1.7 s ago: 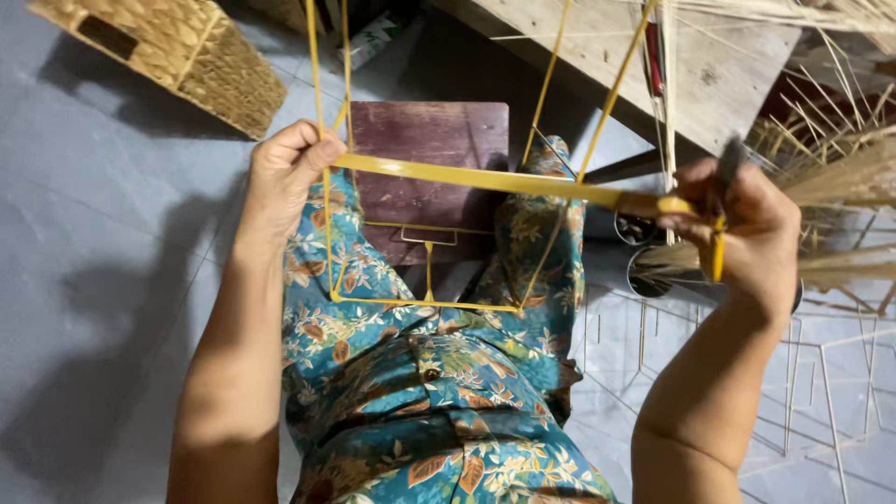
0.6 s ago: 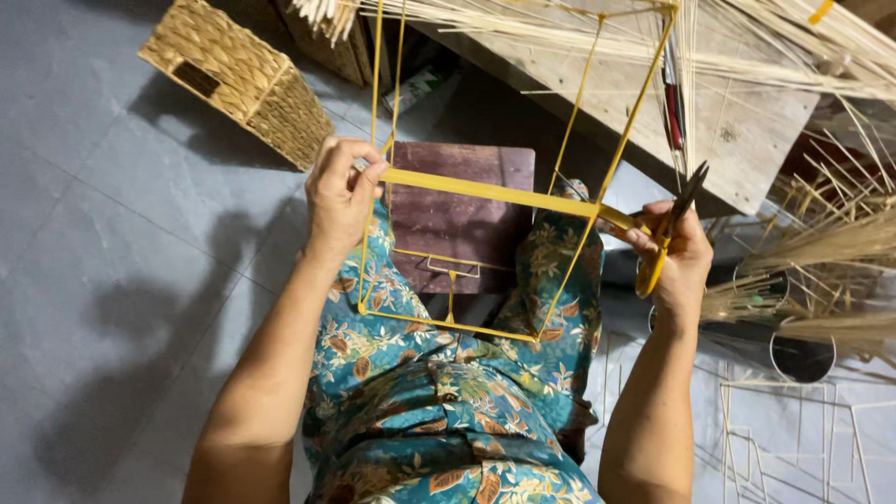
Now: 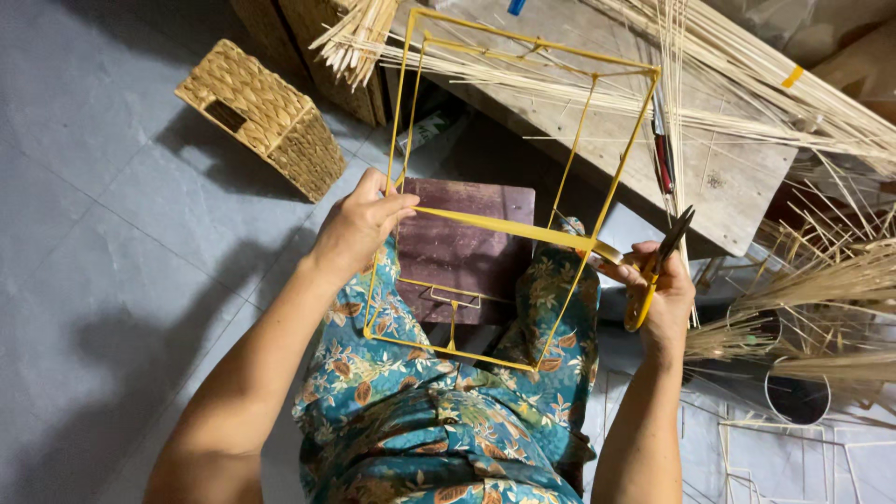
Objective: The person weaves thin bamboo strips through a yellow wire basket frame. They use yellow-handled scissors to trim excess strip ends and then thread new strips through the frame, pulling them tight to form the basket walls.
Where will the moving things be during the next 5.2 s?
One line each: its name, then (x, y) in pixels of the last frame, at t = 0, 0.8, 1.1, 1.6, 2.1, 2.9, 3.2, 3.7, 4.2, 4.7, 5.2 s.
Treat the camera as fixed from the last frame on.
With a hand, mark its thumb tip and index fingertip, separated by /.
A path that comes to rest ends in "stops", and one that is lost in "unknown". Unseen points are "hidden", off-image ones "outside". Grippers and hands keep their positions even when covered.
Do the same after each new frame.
yellow wire basket frame: (497, 189) (496, 190) (493, 188) (494, 187) (494, 189) (479, 206) (489, 211) (554, 221) (494, 206) (488, 213) (488, 219)
yellow-handled scissors: (655, 270) (652, 269) (649, 267) (645, 269) (646, 270) (655, 285) (642, 309) (618, 298) (538, 243) (739, 256) (678, 264)
roll of yellow tape: (610, 258) (610, 250) (608, 249) (606, 249) (606, 253) (601, 292) (589, 306) (551, 292) (480, 250) (636, 270) (612, 264)
left hand: (412, 214)/(413, 201) (456, 209)/(465, 196) (500, 220)/(510, 197) (583, 243)/(563, 234) (578, 246)/(572, 240) (566, 297)/(529, 297) (557, 311)/(523, 303) (509, 288)/(515, 283) (435, 248)/(433, 240) (418, 241)/(420, 238) (416, 236)/(416, 236)
right hand: (621, 267)/(638, 248) (623, 265)/(637, 247) (618, 264)/(632, 246) (615, 266)/(629, 246) (615, 268)/(628, 247) (614, 309)/(625, 267) (601, 320)/(604, 278) (570, 307)/(576, 255) (498, 261)/(512, 215) (687, 275)/(704, 235) (633, 274)/(658, 242)

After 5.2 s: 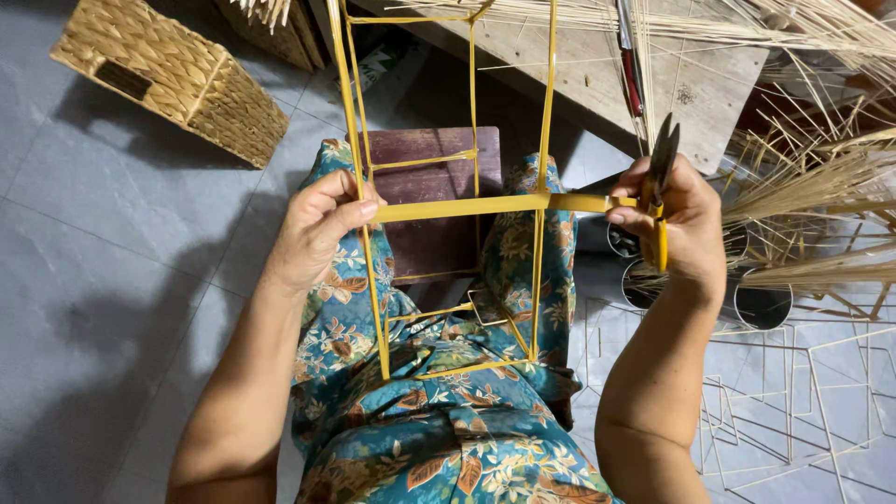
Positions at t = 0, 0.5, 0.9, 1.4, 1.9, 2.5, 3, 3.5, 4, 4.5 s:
yellow-handled scissors: (658, 199) (637, 196) (631, 194) (619, 193) (618, 194) (622, 187) (623, 209) (569, 298) (550, 247) (617, 195)
roll of yellow tape: (588, 206) (574, 203) (569, 198) (564, 194) (559, 195) (560, 190) (555, 176) (597, 179) (596, 170) (549, 15)
left hand: (369, 206)/(371, 205) (381, 212)/(377, 196) (393, 196)/(373, 194) (402, 187)/(378, 148) (512, 187)/(511, 182) (544, 158)/(525, 122) (533, 179)/(539, 165) (548, 179)/(564, 170) (550, 178)/(568, 160) (566, 10)/outside
right hand: (611, 215)/(636, 176) (592, 212)/(613, 175) (586, 210)/(606, 179) (576, 207)/(595, 177) (572, 207)/(591, 178) (581, 200)/(601, 168) (589, 200)/(625, 158) (543, 313)/(547, 266) (530, 248)/(531, 219) (580, 203)/(610, 176)

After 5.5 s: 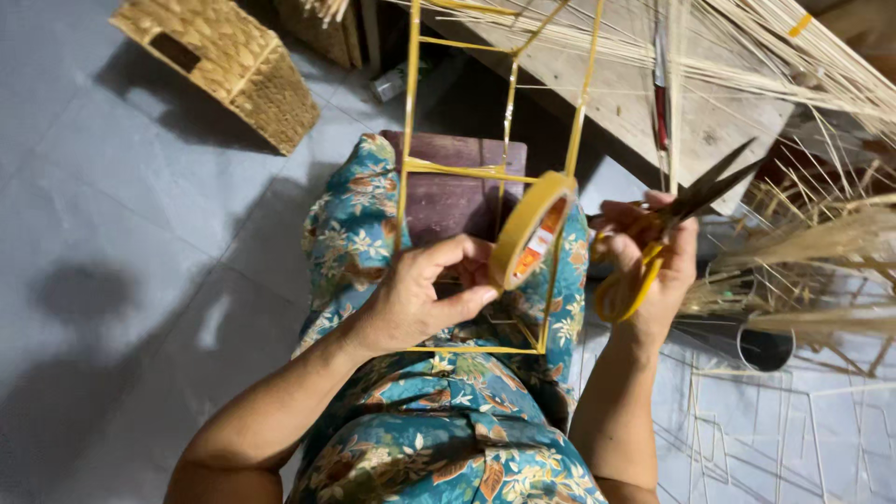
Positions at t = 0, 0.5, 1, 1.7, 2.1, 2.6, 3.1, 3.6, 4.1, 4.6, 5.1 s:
yellow wire basket frame: (483, 168) (506, 166) (517, 159) (516, 157) (511, 160) (502, 162) (486, 163) (491, 168) (484, 163) (495, 163) (496, 174)
yellow-handled scissors: (661, 231) (613, 289) (687, 262) (744, 204) (745, 199) (730, 166) (732, 180) stops
roll of yellow tape: (533, 232) (547, 279) (633, 251) (730, 178) (726, 178) (716, 173) stops
left hand: (493, 296)/(501, 271) (503, 294)/(526, 234) (523, 292)/(534, 265) (440, 270)/(446, 260) (442, 276)/(448, 267) (414, 271)/(412, 244) (405, 242)/(417, 218) (410, 239)/(429, 243) (395, 190)/(403, 168) (440, 34)/(432, 51) outside
right hand: (611, 236)/(647, 201) (578, 299)/(592, 251) (661, 266)/(661, 238) (747, 173)/(755, 182) (742, 188)/(770, 192) (722, 172)/(741, 162) (599, 185)/(570, 170) (563, 237)/(525, 240) (573, 183)/(541, 182) (577, 190)/(548, 191) (574, 193)/(547, 193)

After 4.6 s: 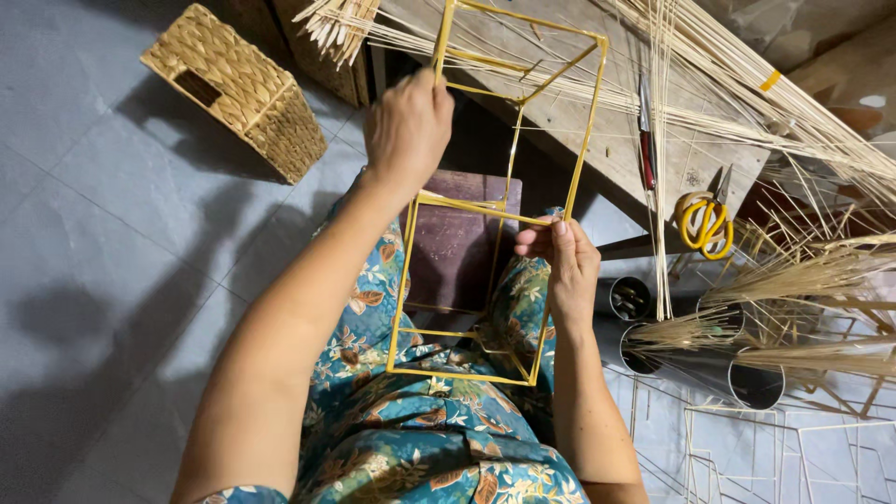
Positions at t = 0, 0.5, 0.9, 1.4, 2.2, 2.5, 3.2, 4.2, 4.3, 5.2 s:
left hand: (442, 81)/(435, 95) (441, 16)/(458, 22) (427, 94)/(447, 98) (437, 119)/(420, 125) (436, 204)/(434, 195) (430, 203)/(434, 204) (484, 215)/(480, 203) stops
right hand: (565, 222)/(538, 223) (562, 225)/(537, 225) (563, 222)/(540, 222) (565, 221)/(542, 219) (575, 214)/(578, 195) (516, 221)/(500, 202) (594, 123)/(566, 115) (585, 180)/(566, 191) (585, 183)/(568, 192) (565, 251)/(540, 253)

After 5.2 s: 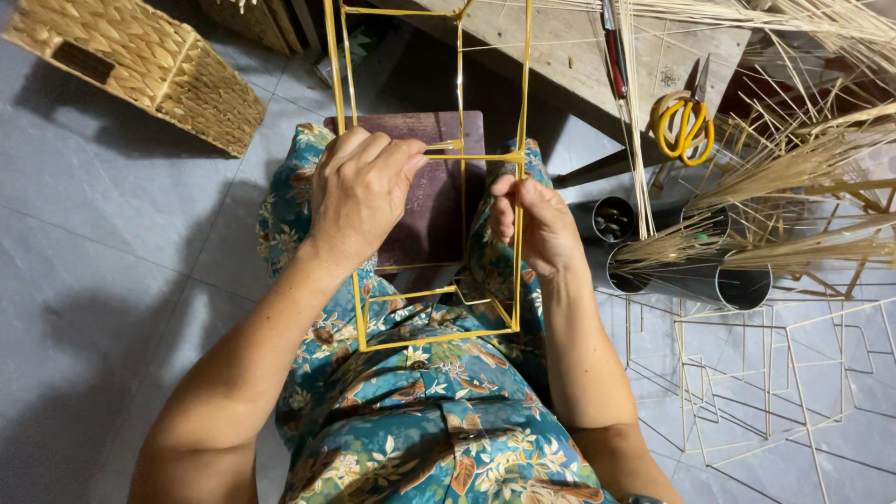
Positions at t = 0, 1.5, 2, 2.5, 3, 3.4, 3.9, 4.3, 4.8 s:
yellow wire basket frame: (431, 154) (430, 164) (453, 162) (535, 153) (567, 157) (562, 132) (435, 144) (395, 134) (414, 130)
left hand: (423, 159)/(416, 150) (346, 215)/(346, 174) (380, 301)/(400, 339) (450, 324)/(445, 345) (468, 322)/(463, 316) (377, 111)/(389, 98) (362, 50)/(363, 71) (389, 86)/(381, 90) (407, 132)/(398, 129)
right hand: (530, 186)/(503, 192) (510, 266)/(484, 274) (520, 281)/(501, 277) (719, 248)/(769, 169) (739, 176)/(666, 148) (779, 262)/(716, 256) (533, 230)/(504, 224) (464, 286)/(459, 272) (453, 120)/(454, 94)

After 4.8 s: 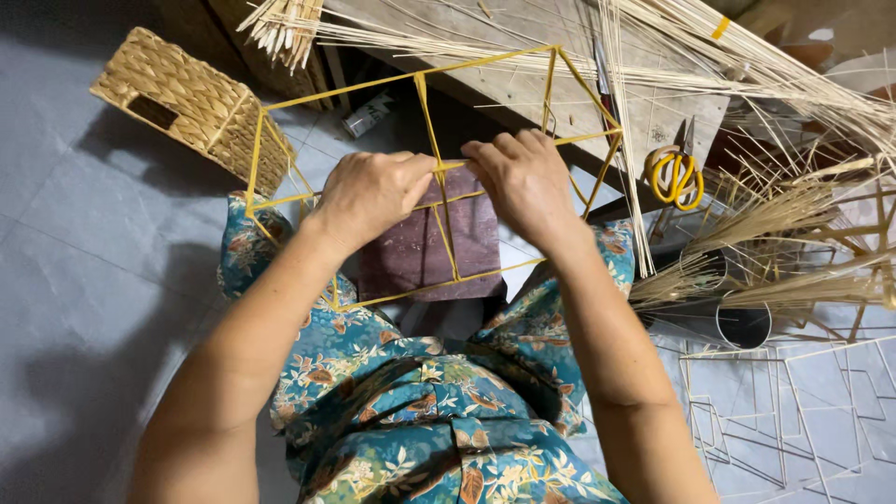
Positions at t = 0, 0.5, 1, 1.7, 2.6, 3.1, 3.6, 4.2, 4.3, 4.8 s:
yellow wire basket frame: (437, 175) (450, 198) (443, 220) (447, 244) (455, 233) (448, 234) (446, 235) (462, 223) (460, 208) (447, 174)
left hand: (430, 176)/(423, 174) (416, 212)/(398, 211) (400, 187)/(397, 171) (455, 190)/(445, 188) (430, 183)/(408, 189) (426, 183)/(404, 190) (402, 177)/(404, 164) (301, 336)/(315, 307) (323, 332)/(323, 312) (230, 167)/(248, 148)
right hand: (470, 168)/(471, 147) (550, 186)/(566, 180) (497, 288)/(507, 281) (533, 194)/(528, 173) (666, 107)/(659, 90) (636, 131)/(615, 165) (607, 210)/(588, 220) (628, 263)/(608, 236) (634, 245)/(616, 222) (656, 133)/(655, 107)

